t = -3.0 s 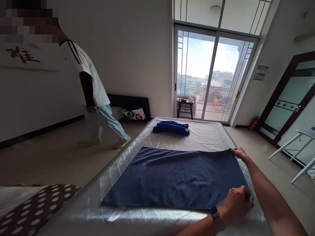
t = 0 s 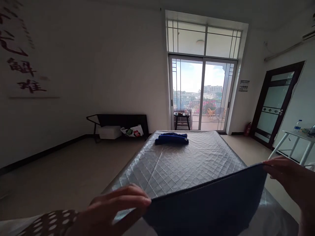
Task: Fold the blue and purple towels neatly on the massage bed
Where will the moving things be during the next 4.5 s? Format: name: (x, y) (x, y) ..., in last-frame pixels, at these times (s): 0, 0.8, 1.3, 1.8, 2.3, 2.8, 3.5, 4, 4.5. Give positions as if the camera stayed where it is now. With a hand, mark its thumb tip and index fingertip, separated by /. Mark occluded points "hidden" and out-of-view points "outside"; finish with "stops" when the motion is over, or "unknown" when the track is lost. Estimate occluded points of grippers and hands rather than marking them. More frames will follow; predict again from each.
dark purple towel: (209, 206) (176, 179) (177, 179) (177, 184) (181, 192) (182, 166) (181, 176) stops
left hand: (143, 200)/(144, 199) (145, 204)/(148, 203) (145, 206)/(148, 203) (139, 175)/(139, 174) (157, 144)/(153, 144) (158, 173)/(155, 178) (153, 195)/(156, 194) (149, 202)/(155, 199) (200, 180)/(199, 173)
right hand: (264, 170)/(262, 167) (200, 195)/(197, 194) (210, 196)/(206, 198) (227, 174)/(225, 171) (219, 147)/(220, 147) (212, 171)/(211, 173) (212, 194)/(209, 195) (198, 181)/(201, 173) (199, 182)/(201, 173)

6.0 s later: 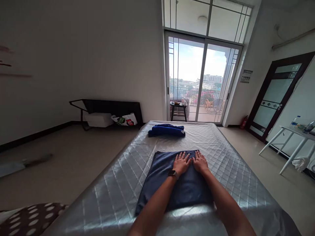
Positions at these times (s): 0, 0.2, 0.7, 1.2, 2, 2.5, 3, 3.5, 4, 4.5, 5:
left hand: (186, 161)/(185, 155) (173, 159)/(170, 153) (163, 159)/(158, 154) (179, 158)/(177, 153) (161, 154)/(157, 151) (180, 157)/(178, 152) (164, 155)/(158, 151) (178, 154)/(175, 149) (167, 167)/(164, 160) (159, 168)/(153, 161) (196, 177)/(194, 168)
right hand: (192, 156)/(196, 150) (193, 156)/(196, 150) (191, 154)/(194, 149) (191, 154)/(194, 149) (192, 154)/(194, 149) (192, 154)/(195, 149) (192, 155)/(195, 149) (192, 157)/(194, 151) (192, 157)/(195, 151) (194, 174)/(196, 165) (195, 177)/(196, 167)

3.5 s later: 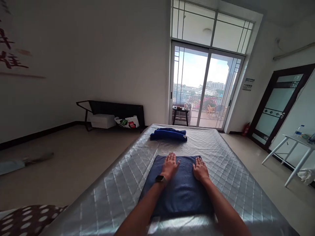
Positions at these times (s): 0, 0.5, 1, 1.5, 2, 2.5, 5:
left hand: (180, 160)/(176, 154) (168, 173)/(164, 165) (160, 173)/(154, 165) (197, 185)/(196, 175) (156, 196)/(156, 183) (152, 199)/(151, 198) (195, 175)/(196, 163)
right hand: (193, 163)/(196, 157) (194, 163)/(196, 157) (196, 181)/(198, 171) (196, 185)/(197, 173) (196, 183)/(199, 173) (198, 194)/(200, 182) (196, 172)/(199, 165)

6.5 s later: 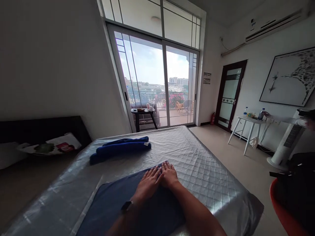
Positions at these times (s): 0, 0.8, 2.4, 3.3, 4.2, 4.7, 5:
dark purple towel: (130, 203) (130, 203) (130, 203) (132, 215) (126, 220) (143, 227) (172, 176)
right hand: (158, 173)/(161, 163) (160, 170)/(163, 162) (162, 183)/(166, 171) unknown

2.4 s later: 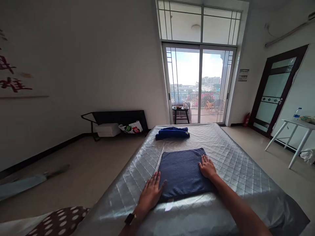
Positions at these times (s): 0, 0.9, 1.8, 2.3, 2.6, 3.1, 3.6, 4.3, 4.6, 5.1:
dark purple towel: (185, 173) (184, 171) (185, 168) (205, 161) (210, 153) (205, 119) (204, 132) stops
bright blue towel: (173, 134) (173, 134) (173, 134) (173, 134) (173, 134) (173, 134) (173, 134) (170, 131) (170, 127) (190, 169)
left hand: (164, 181)/(159, 171) (158, 198)/(159, 197) (153, 192)/(159, 188) (168, 145)/(168, 142) (185, 125)/(185, 128) (191, 123)/(193, 124) (192, 144)/(192, 143) (170, 171)/(175, 163) (168, 164)/(171, 159) (190, 168)/(192, 161)

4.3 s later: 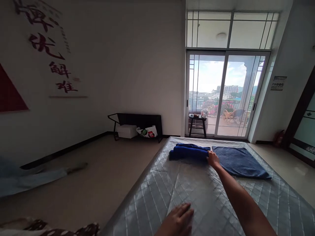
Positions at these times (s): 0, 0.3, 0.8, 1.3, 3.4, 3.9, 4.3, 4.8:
bright blue towel: (190, 153) (194, 157) hidden hidden hidden outside outside outside
left hand: (188, 229)/(195, 211) (184, 212)/(189, 201) outside unknown
right hand: (206, 155)/(206, 151) (211, 156)/(209, 149) outside unknown

